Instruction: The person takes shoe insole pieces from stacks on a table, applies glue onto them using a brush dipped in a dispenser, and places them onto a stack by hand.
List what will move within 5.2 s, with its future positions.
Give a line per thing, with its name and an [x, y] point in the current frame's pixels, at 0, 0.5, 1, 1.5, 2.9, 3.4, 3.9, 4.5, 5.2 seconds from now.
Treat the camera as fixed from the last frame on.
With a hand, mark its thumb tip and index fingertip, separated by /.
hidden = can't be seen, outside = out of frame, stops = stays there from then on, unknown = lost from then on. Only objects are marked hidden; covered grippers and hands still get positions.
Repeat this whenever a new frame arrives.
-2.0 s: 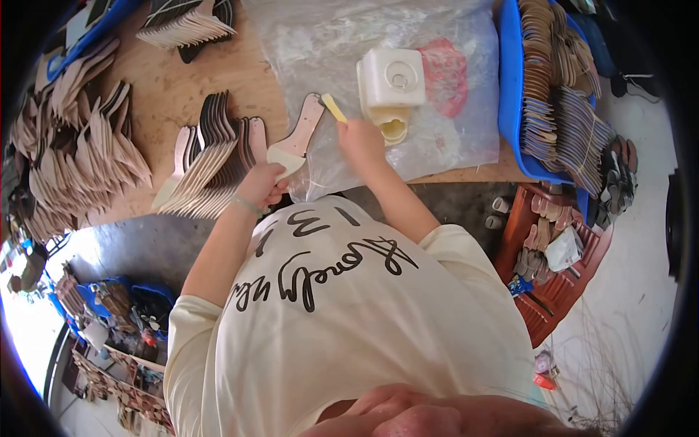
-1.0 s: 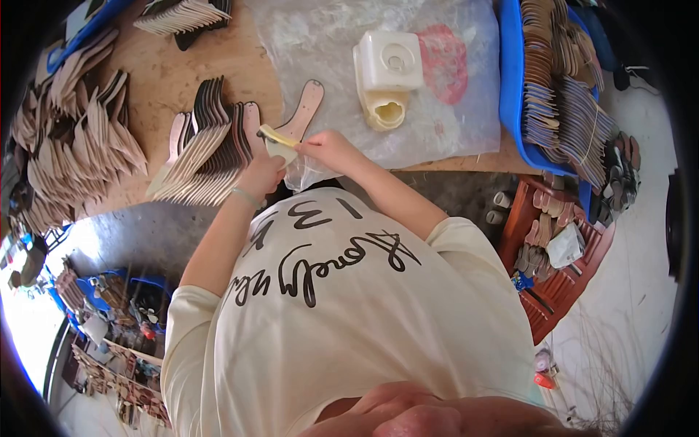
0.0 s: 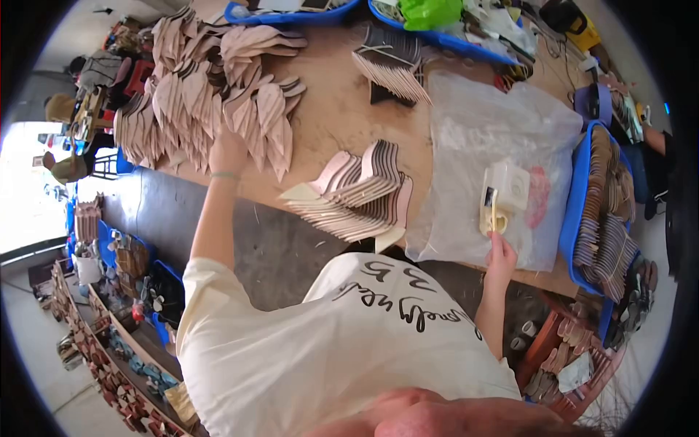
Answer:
yellow-handled glue brush: [494, 211] [485, 216] [487, 215] [503, 256] [466, 236] [463, 217] [467, 204] [455, 209] [458, 225]
pink insole with cream toe: [232, 118] [231, 101] hidden hidden hidden hidden hidden hidden hidden
pink insole with cream toe: [320, 182] [320, 182] [320, 182] [293, 188] [437, 212] [435, 211] [430, 208] [435, 216] [441, 224]
left hand: [238, 139]/[229, 125] [235, 120]/[229, 112] [317, 199]/[308, 188] [289, 192]/[289, 193] [430, 214]/[434, 222] [424, 211]/[429, 220] [420, 212]/[421, 221] [429, 223]/[418, 219] [440, 233]/[424, 234]
right hand: [496, 234]/[487, 235] [486, 239]/[480, 239] [487, 239]/[480, 237] [507, 273]/[507, 278] [472, 248]/[472, 248] [466, 231]/[464, 239] [468, 214]/[469, 226] [460, 220]/[468, 232] [465, 237]/[470, 244]

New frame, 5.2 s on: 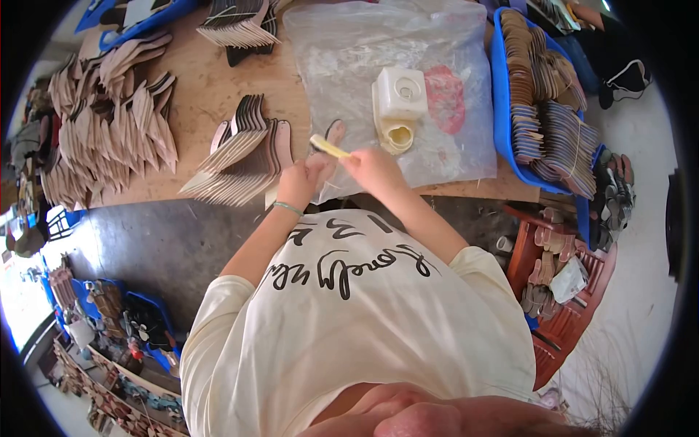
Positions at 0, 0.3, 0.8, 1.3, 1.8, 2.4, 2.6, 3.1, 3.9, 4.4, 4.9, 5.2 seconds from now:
yellow-handled glue brush: [332, 150] [402, 148] [413, 144] [376, 143] [321, 165] [330, 161] [345, 150] [351, 128] [307, 148] [316, 154] [426, 123] [389, 136]
pink insole with cream toe: [324, 156] [319, 156] [317, 139] [308, 133] [314, 138] [313, 141] [312, 142] [315, 141] [325, 147] [325, 152] [278, 138] [196, 158]
left hand: [320, 165]/[307, 172] [317, 182]/[298, 163] [314, 162]/[295, 135] [300, 141]/[294, 150] [297, 139]/[296, 146] [295, 147]/[296, 154] [296, 149]/[297, 156] [299, 149]/[299, 153] [308, 163]/[305, 172] [306, 175]/[301, 182] [245, 179]/[255, 183] [178, 207]/[191, 207]
right hand: [344, 160]/[357, 167] [413, 155]/[427, 166] [422, 152]/[432, 158] [393, 158]/[395, 163] [338, 177]/[335, 184] [341, 174]/[345, 184] [351, 166]/[357, 176] [354, 141]/[360, 149] [324, 164]/[321, 173] [328, 169]/[329, 177] [430, 143]/[413, 146] [398, 150]/[377, 152]

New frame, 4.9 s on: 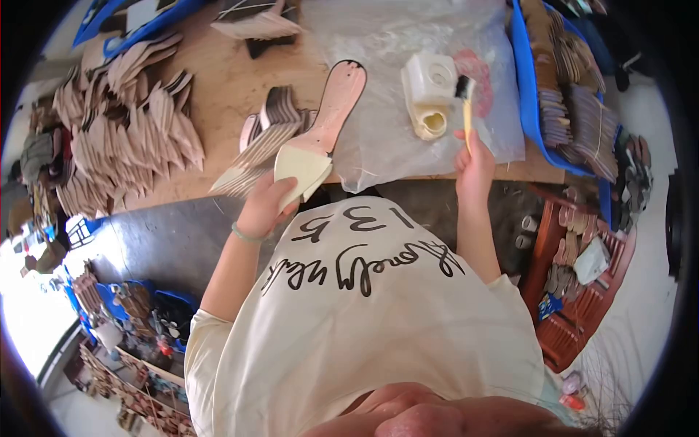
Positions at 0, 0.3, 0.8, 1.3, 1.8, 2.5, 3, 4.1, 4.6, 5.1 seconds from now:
yellow-handled glue brush: [467, 113] [435, 126] [409, 131] [349, 130] [203, 140] [304, 113] [328, 128] [454, 143] [444, 135] [443, 128]
pink insole with cream toe: [323, 131] [241, 157] [164, 167] [149, 131] [164, 118] [126, 127] [148, 109] hidden hidden hidden
pink insole with cream toe: hidden hidden hidden [215, 164] [215, 164] [215, 164] [215, 164] [234, 147] [255, 142] [334, 159]
left hand: [292, 175]/[302, 179] [223, 209]/[237, 208] [169, 206]/[177, 201] [156, 166]/[164, 162] [166, 162]/[175, 156] [138, 133]/[137, 135] [167, 129]/[169, 128] [234, 138]/[232, 132] [227, 172]/[230, 168] [329, 169]/[325, 166]
right hand: [473, 132]/[455, 135] [444, 140]/[424, 143] [419, 147]/[399, 147] [357, 159]/[347, 157] [214, 159]/[223, 152] [309, 144]/[317, 139] [334, 161]/[339, 153] [465, 167]/[464, 168] [453, 143]/[466, 153] [450, 139]/[462, 146]

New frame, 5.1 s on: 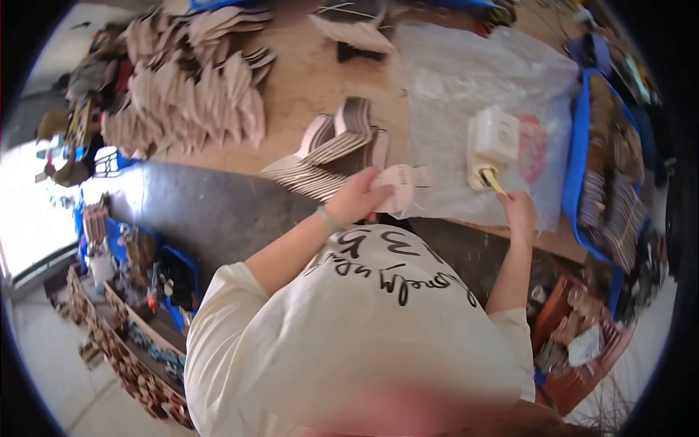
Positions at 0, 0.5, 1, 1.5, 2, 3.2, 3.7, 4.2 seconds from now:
yellow-handled glue brush: [495, 184] [496, 198] [480, 197] [442, 197] [453, 189] [494, 192] [498, 189] [439, 200]
pink insole with cream toe: [400, 184] [420, 184] [424, 180] [418, 181] [415, 183] [415, 184] [417, 175] [425, 176]
left hand: [393, 190]/[388, 187] [411, 192]/[404, 186] [410, 179]/[409, 184] [402, 182]/[404, 188] [397, 186]/[395, 193] [398, 199]/[393, 172] [402, 189]/[403, 197] [406, 179]/[403, 185]
right hand: [498, 195]/[506, 204] [499, 208]/[504, 215] [485, 218]/[485, 220] [445, 212]/[445, 211] [456, 202]/[456, 212] [499, 200]/[505, 216] [501, 202]/[506, 212] [452, 215]/[450, 217]

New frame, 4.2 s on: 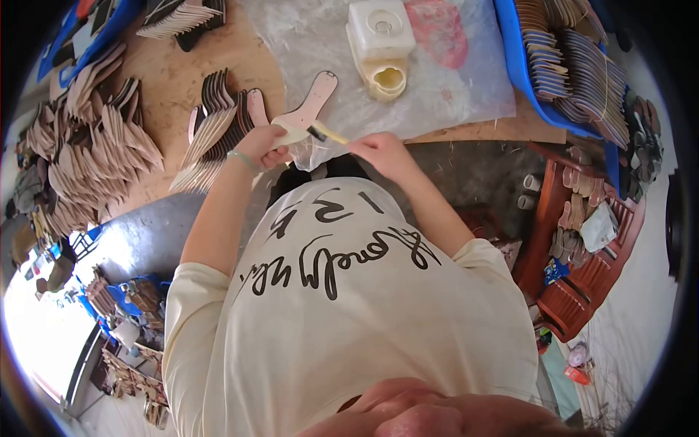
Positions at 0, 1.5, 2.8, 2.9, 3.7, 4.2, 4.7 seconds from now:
yellow-handled glue brush: [331, 135] [336, 90] [393, 68] [388, 72] [293, 107] [306, 94] [325, 107]
pink insole with cream toe: [303, 116] [295, 122] [228, 136] [161, 143] [99, 137] [88, 146] [101, 143]
left hand: [283, 131]/[285, 137] [275, 144]/[276, 152] [214, 173]/[218, 176] [160, 184]/[164, 183] [114, 148]/[116, 149] [91, 148]/[98, 155] [106, 146]/[111, 154]
right hand: [352, 146]/[357, 147] [341, 105]/[353, 111] [400, 100]/[396, 101] [394, 101]/[388, 106] [300, 141]/[302, 140] [312, 129]/[316, 131] [331, 143]/[331, 144]

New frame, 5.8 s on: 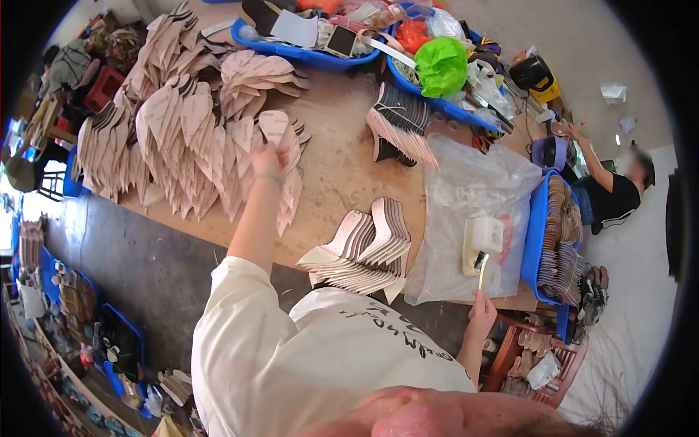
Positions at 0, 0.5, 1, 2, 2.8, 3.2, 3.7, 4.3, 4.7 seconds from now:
yellow-handled glue brush: [482, 273] [483, 273] [487, 278] [496, 271] [486, 283] [485, 269] [490, 273] [464, 290] [457, 278]
pink insole with cream toe: [336, 243] [336, 243] [336, 243] [336, 243] [336, 237] [399, 267] [454, 280] [448, 272] [445, 271]
left hand: [269, 138]/[275, 144] [243, 141]/[250, 144] [250, 150]/[251, 158] [347, 234]/[329, 227] [312, 245]/[313, 237] [377, 303]/[371, 291] [444, 285]/[440, 288] [436, 278]/[438, 282] [432, 278]/[433, 282]
right hand: [481, 293]/[473, 292] [483, 293]/[476, 292] [486, 298]/[479, 297] [495, 291]/[490, 288] [493, 290]/[491, 298] [490, 276]/[492, 281] [494, 284]/[495, 289] [469, 300]/[467, 295] [461, 287]/[457, 288]

